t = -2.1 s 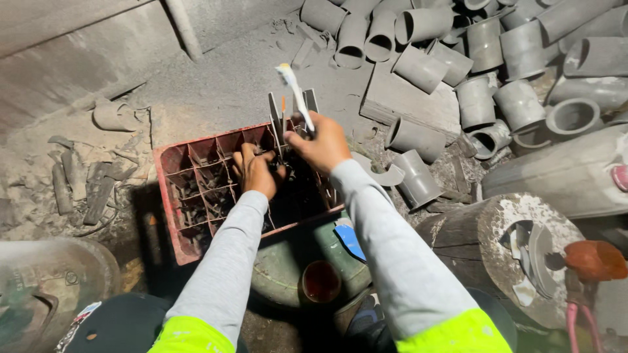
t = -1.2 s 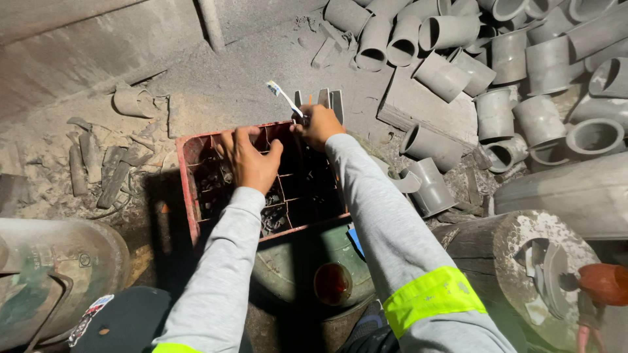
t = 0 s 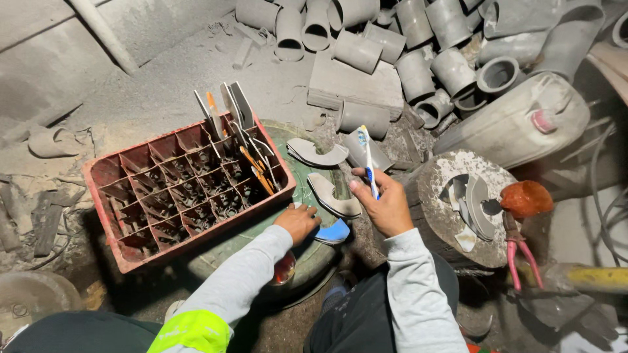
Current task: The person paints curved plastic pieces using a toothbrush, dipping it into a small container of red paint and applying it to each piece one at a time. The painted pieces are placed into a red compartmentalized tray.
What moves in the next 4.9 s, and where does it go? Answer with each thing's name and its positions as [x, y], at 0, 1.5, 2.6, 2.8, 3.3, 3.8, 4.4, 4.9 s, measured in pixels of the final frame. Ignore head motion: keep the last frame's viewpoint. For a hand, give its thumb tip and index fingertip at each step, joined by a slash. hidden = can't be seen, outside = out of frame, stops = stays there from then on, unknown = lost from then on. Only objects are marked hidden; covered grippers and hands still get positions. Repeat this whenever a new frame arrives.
white and blue toothbrush: [370, 165] [296, 263] [298, 245] [307, 237] [307, 237] [307, 233] [329, 231] [329, 233]
blue curved plastic piece: [332, 232] [247, 245] [254, 253] [254, 252] [256, 253] [262, 259] [258, 254] [249, 248]
left hand: [305, 229]/[315, 224] [238, 270]/[243, 246] [237, 266]/[259, 257] [236, 266]/[262, 261] [237, 267]/[264, 262] [240, 276]/[268, 263] [234, 270]/[261, 258] [225, 273]/[263, 258]
right hand: [352, 185]/[354, 175] [303, 274]/[305, 259] [313, 256]/[310, 244] [313, 253]/[310, 242] [312, 253]/[309, 242] [315, 248]/[313, 237] [338, 245]/[335, 235] [337, 245]/[335, 235]

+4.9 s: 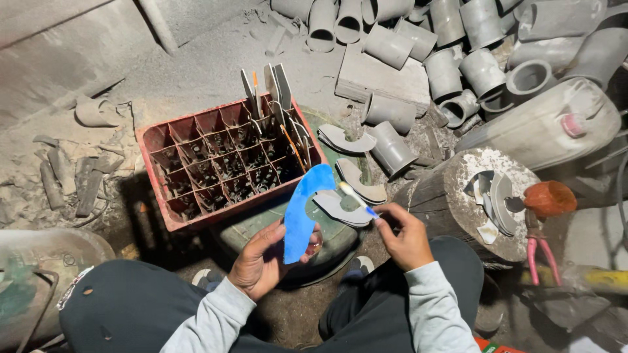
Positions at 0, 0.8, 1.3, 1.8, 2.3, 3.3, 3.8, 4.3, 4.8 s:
white and blue toothbrush: [367, 208] [345, 216] [347, 216] [374, 198] [374, 194] [337, 219] [346, 214] [334, 224] [339, 224]
blue curved plastic piece: [297, 212] [304, 217] [305, 217] [304, 216] [304, 213] [303, 212] [294, 208] [291, 212] [274, 185]
left hand: [280, 228]/[311, 221] [287, 226]/[309, 217] [287, 225]/[310, 218] [286, 230]/[310, 221] [289, 230]/[308, 220] [286, 225]/[306, 216] [300, 238]/[302, 203] [306, 243]/[303, 205] [271, 218]/[259, 187]
right hand: [375, 220]/[373, 211] [357, 226]/[353, 216] [359, 229]/[353, 219] [384, 211]/[382, 201] [377, 210]/[375, 200] [352, 229]/[347, 219] [328, 250]/[329, 230] [321, 256]/[322, 232] [345, 237]/[347, 225]

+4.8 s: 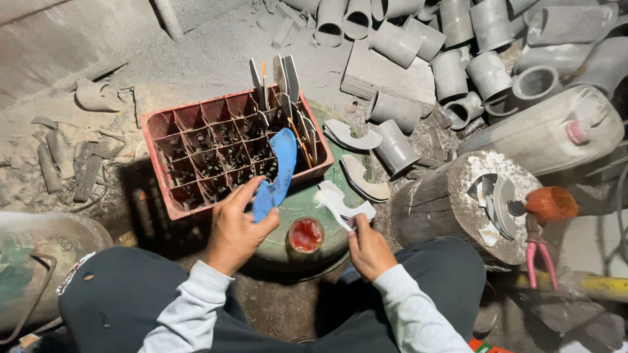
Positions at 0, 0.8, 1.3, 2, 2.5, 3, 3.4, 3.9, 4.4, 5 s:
white and blue toothbrush: [341, 221] [340, 248] [357, 237] [359, 206] [362, 204] [356, 211] [370, 196] [326, 230] [323, 233] [365, 233]
blue curved plastic piece: [281, 178] [298, 193] [298, 201] [311, 213] [317, 216] [320, 217] [322, 216] [302, 197] [304, 201] [301, 206]
left hand: [277, 212]/[265, 180] [278, 218]/[269, 185] [280, 226]/[271, 201] [295, 236]/[285, 211] [297, 241]/[289, 214] [295, 241]/[290, 212] [295, 244]/[290, 211] [284, 226]/[271, 194] [283, 225]/[275, 199] [279, 229]/[271, 202]
right hand: [347, 234]/[350, 222] [352, 260]/[354, 242] [372, 248]/[371, 239] [376, 216]/[374, 205] [384, 214]/[377, 201] [380, 219]/[373, 206] [391, 208]/[386, 196] [344, 238]/[334, 226] [337, 237]/[331, 228] [382, 238]/[380, 228]

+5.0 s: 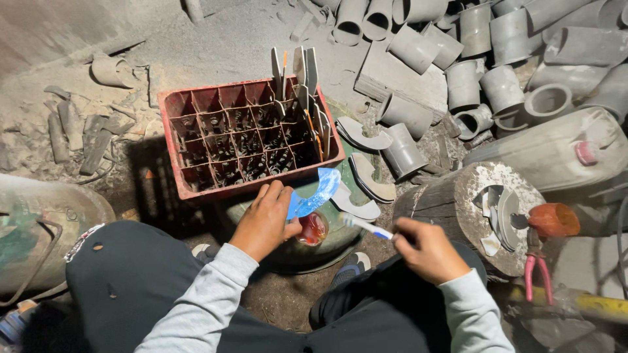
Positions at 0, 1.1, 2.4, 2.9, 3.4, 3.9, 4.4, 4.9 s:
white and blue toothbrush: [378, 231] [380, 198] [358, 225] [349, 229] [396, 181] [368, 214] [375, 217] [377, 210]
blue curved plastic piece: [317, 199] [336, 212] [332, 206] [332, 205] [344, 212] [336, 210] [323, 193] [333, 205]
left hand: [293, 219]/[288, 192] [306, 237]/[305, 203] [307, 232]/[301, 202] [307, 234]/[301, 203] [312, 234]/[311, 203] [311, 232]/[306, 204] [317, 225]/[335, 216] [331, 248]/[339, 226]
right hand: [394, 238]/[392, 227] [402, 213]/[395, 196] [383, 237]/[375, 218] [384, 241]/[376, 223] [420, 195]/[415, 180] [387, 230]/[383, 215] [352, 251]/[354, 226] [365, 239]/[371, 220]

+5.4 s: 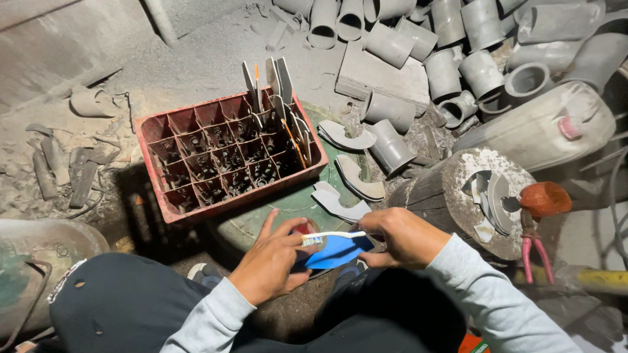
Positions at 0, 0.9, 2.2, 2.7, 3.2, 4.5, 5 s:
white and blue toothbrush: [343, 235] [325, 233] [334, 220] [333, 218] [337, 213] [323, 222] [320, 236]
blue curved plastic piece: [332, 253] [272, 209] [288, 219] [291, 225] [291, 223] [294, 232] [289, 223]
left hand: [307, 279]/[316, 253] [262, 232]/[263, 214] [275, 240]/[273, 229] [278, 245]/[278, 232] stops
right hand: [363, 259]/[370, 239] [339, 244]/[337, 231] [352, 231]/[346, 217] [351, 230]/[346, 218] [354, 230]/[348, 215] [348, 234]/[339, 218] [344, 243]/[336, 230]

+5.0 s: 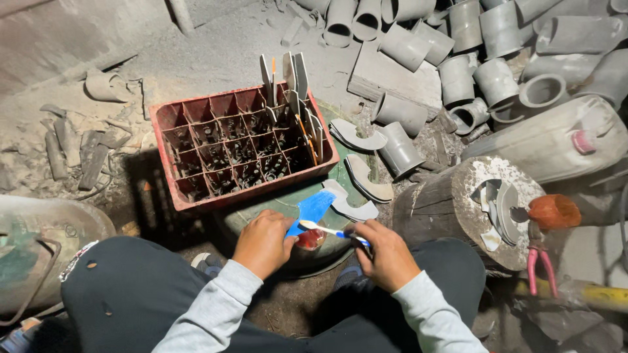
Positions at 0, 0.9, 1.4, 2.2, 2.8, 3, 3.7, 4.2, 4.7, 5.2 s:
white and blue toothbrush: [336, 232] [372, 198] [330, 227] [361, 247] [357, 209] [347, 215] [365, 220] [384, 186] [382, 202] [371, 211]
blue curved plastic piece: [305, 218] [301, 214] [298, 191] [294, 194] [317, 223] [321, 227] [319, 222] [323, 234] stops
left hand: [293, 240]/[294, 226] [293, 238]/[292, 228] [292, 216]/[303, 214] [287, 213]/[302, 213] [304, 231]/[327, 232] [307, 233]/[330, 235] [304, 227]/[326, 231] [305, 242]/[331, 250] [309, 240]/[332, 247] [305, 236]/[330, 239]
right hand: [359, 241]/[352, 227] [383, 212]/[379, 200] [347, 236]/[338, 220] [373, 246]/[369, 234] [371, 221]/[365, 209] [368, 221]/[362, 210] [379, 227]/[372, 218] [399, 196]/[394, 184] [399, 213]/[393, 203] [393, 221]/[386, 210]

